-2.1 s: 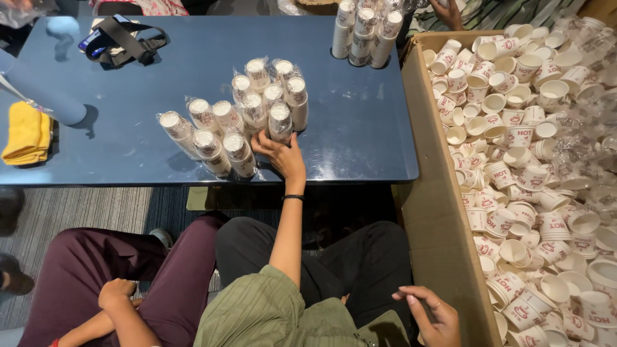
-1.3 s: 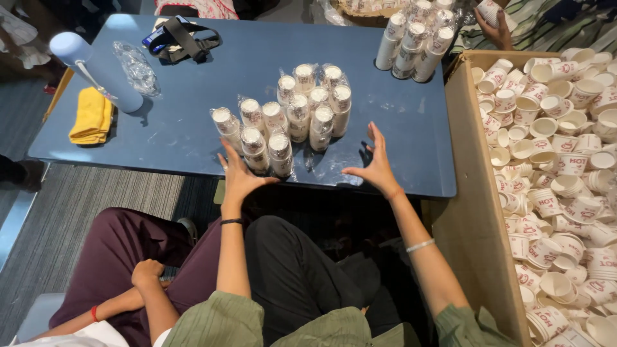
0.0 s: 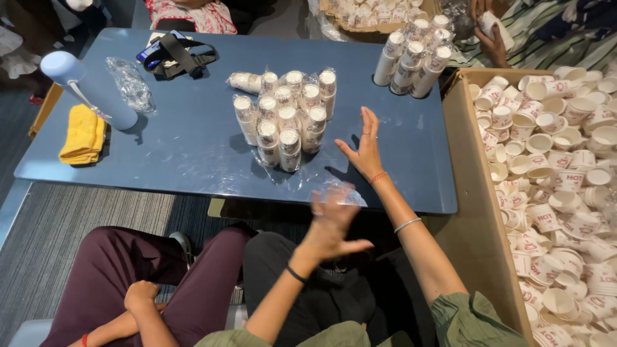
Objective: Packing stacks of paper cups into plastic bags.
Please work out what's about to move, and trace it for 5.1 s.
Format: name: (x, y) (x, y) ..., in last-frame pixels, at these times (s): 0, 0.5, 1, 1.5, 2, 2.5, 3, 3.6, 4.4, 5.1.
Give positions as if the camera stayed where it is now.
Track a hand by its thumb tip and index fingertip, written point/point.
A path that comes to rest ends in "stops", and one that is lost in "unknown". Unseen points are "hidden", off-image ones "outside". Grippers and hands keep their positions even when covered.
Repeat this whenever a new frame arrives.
stack of white paper cups: hidden hidden hidden hidden hidden (595, 246) outside (439, 298) (433, 312) (432, 306)
left hand: (370, 247)/(358, 202) (423, 241)/(438, 230) (444, 326)/(455, 290) (474, 345)/(483, 336) outside/(489, 345) outside (462, 342)/(465, 333) (412, 314)/(409, 280) (425, 330)/(432, 284) (420, 321)/(425, 285)
right hand: (332, 145)/(362, 105) (359, 213)/(347, 194) outside outside outside (582, 252)/(586, 242) (605, 235)/outside (471, 324)/(459, 290) (457, 332)/(443, 301) (452, 329)/(444, 293)

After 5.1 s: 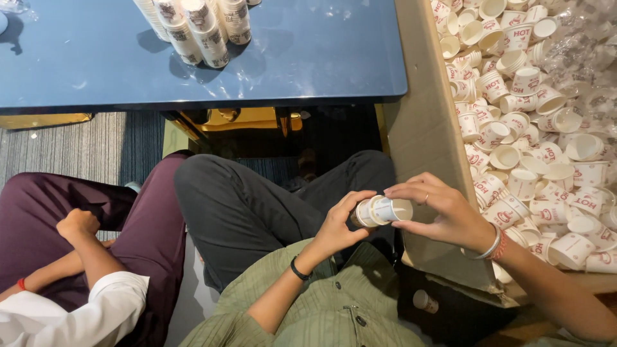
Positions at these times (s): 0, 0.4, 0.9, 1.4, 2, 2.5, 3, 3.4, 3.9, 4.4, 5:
stack of white paper cups: (380, 211) (376, 213) (370, 220) (369, 218) (377, 219) (376, 219) (377, 220) (378, 221) (376, 219) (369, 217) (376, 215)
few nested paper cups: hidden hidden hidden (505, 172) (412, 217) (414, 214) (412, 210) hidden hidden hidden hidden
white paper cup with red print: hidden hidden hidden hidden (506, 165) (506, 165) (506, 165) (506, 165) (500, 141) (389, 207) hidden
left hand: (372, 228)/(374, 194) (371, 232)/(372, 191) (373, 234)/(376, 200) (372, 233)/(376, 200) (383, 233)/(387, 201) (380, 233)/(383, 203) (381, 233)/(383, 203) (378, 235)/(382, 203) (377, 232)/(379, 200) (379, 229)/(376, 196) (379, 231)/(380, 199)
right hand: (397, 227)/(388, 195) (395, 230)/(386, 196) (506, 177)/(504, 160) (493, 189)/(500, 176) (424, 205)/(420, 197) (425, 202)/(420, 195) (424, 201)/(408, 185) (456, 159)/(453, 151) (498, 160)/(514, 140) (409, 224)/(380, 207) (494, 170)/(503, 166)

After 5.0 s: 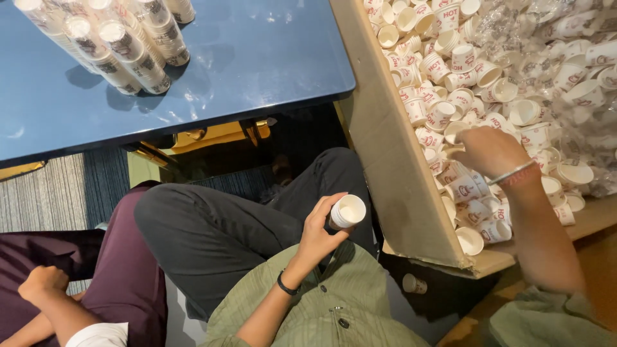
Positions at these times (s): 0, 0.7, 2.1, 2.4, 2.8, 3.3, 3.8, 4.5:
short stack of paper cups: (460, 152) (468, 146) (382, 191) (378, 192) (376, 198) (369, 201) hidden hidden
white paper cup with red print: hidden hidden hidden hidden hidden hidden (440, 115) (399, 169)
right hand: (448, 147)/(456, 141) (474, 139)/(467, 132) (392, 178)/(381, 172) (386, 180)/(373, 174) (382, 184)/(372, 178) (372, 191)/(359, 183) (442, 123)/(435, 117) (416, 150)/(407, 144)

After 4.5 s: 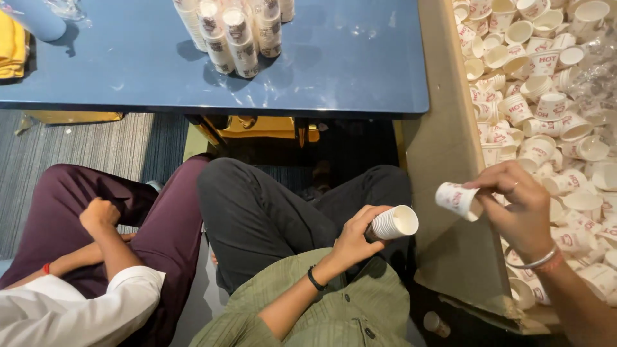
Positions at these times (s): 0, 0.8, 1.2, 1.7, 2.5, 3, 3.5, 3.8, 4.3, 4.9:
white paper cup with red print: (459, 200) (440, 218) hidden hidden hidden hidden hidden hidden hidden hidden
white paper cup with red print: hidden hidden hidden (511, 197) (423, 223) hidden hidden hidden hidden hidden
white paper cup with red print: hidden hidden hidden hidden (501, 158) (501, 158) (516, 148) (458, 203) (448, 214) hidden
right hand: (483, 186)/(476, 178) (452, 206)/(440, 189) (469, 184)/(463, 167) (519, 185)/(517, 180) (435, 212)/(431, 205) (507, 141)/(508, 132) (534, 145)/(539, 140) (477, 191)/(475, 183) (458, 203)/(451, 192) (481, 207)/(476, 169)

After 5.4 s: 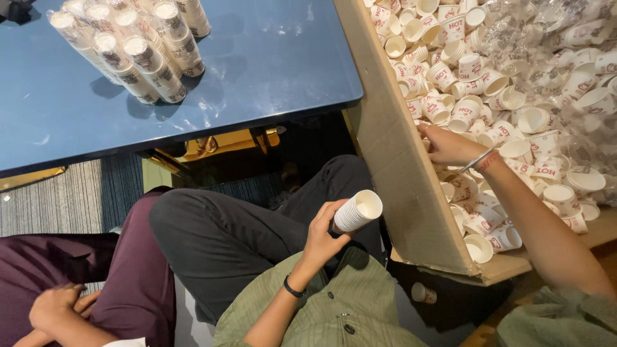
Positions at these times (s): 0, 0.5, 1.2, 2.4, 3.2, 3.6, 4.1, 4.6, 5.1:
stack of white paper cups: (356, 212) (354, 211) (354, 209) (357, 210) (359, 208) (354, 207) (350, 205) (345, 203) (294, 230)
white paper cup with red print: (425, 142) (413, 138) hidden hidden hidden hidden hidden hidden hidden
few nested paper cups: hidden hidden (441, 138) (397, 193) (396, 183) hidden hidden hidden hidden
clear plastic bag: hidden hidden hidden hidden hidden hidden outside (609, 142) (364, 169)
left hand: (352, 230)/(349, 202) (351, 230)/(347, 202) (352, 229)/(347, 201) (351, 229)/(348, 200) (352, 228)/(349, 200) (349, 227)/(345, 200) (349, 222)/(342, 198) (344, 222)/(336, 196) (309, 234)/(291, 208)
right hand: (419, 153)/(413, 136) (426, 147)/(426, 142) (448, 143)/(436, 132) (404, 181)/(395, 175) (405, 169)/(390, 156) (434, 148)/(433, 123) (593, 149)/(605, 148) outside (345, 210)/(349, 205)

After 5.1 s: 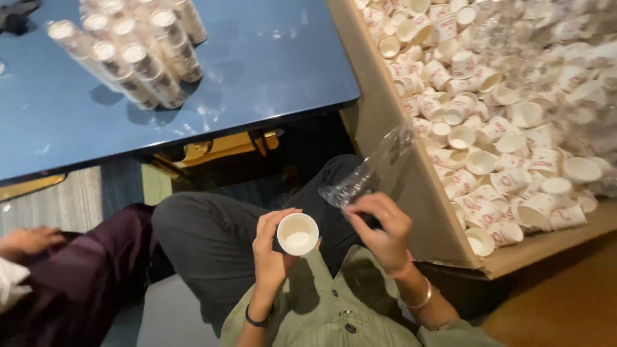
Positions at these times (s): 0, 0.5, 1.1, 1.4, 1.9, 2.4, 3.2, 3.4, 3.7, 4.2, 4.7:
stack of white paper cups: (298, 234) (260, 236) (264, 230) (272, 217) (287, 196) (314, 183) (302, 202) (300, 201) (293, 195) (292, 203) (282, 199)
clear plastic bag: (366, 172) (276, 204) (291, 211) (295, 216) (290, 218) (285, 208) (269, 196) stops
left hand: (313, 238)/(294, 212) (287, 229)/(266, 212) (291, 222)/(270, 204) (289, 222)/(271, 207) (284, 210)/(267, 190) (274, 208)/(270, 194) (278, 205)/(278, 203) (283, 203)/(283, 203) (277, 199)/(277, 200) (284, 202)/(285, 203) (314, 215)/(314, 216)
right hand: (349, 212)/(353, 207) (292, 210)/(289, 209) (298, 212)/(290, 208) (297, 212)/(289, 204) (304, 204)/(293, 199) (304, 204)/(308, 189) (288, 214)/(300, 191) (293, 211)/(303, 192) (307, 195)/(298, 198) (302, 202)/(301, 193) (310, 196)/(315, 185)

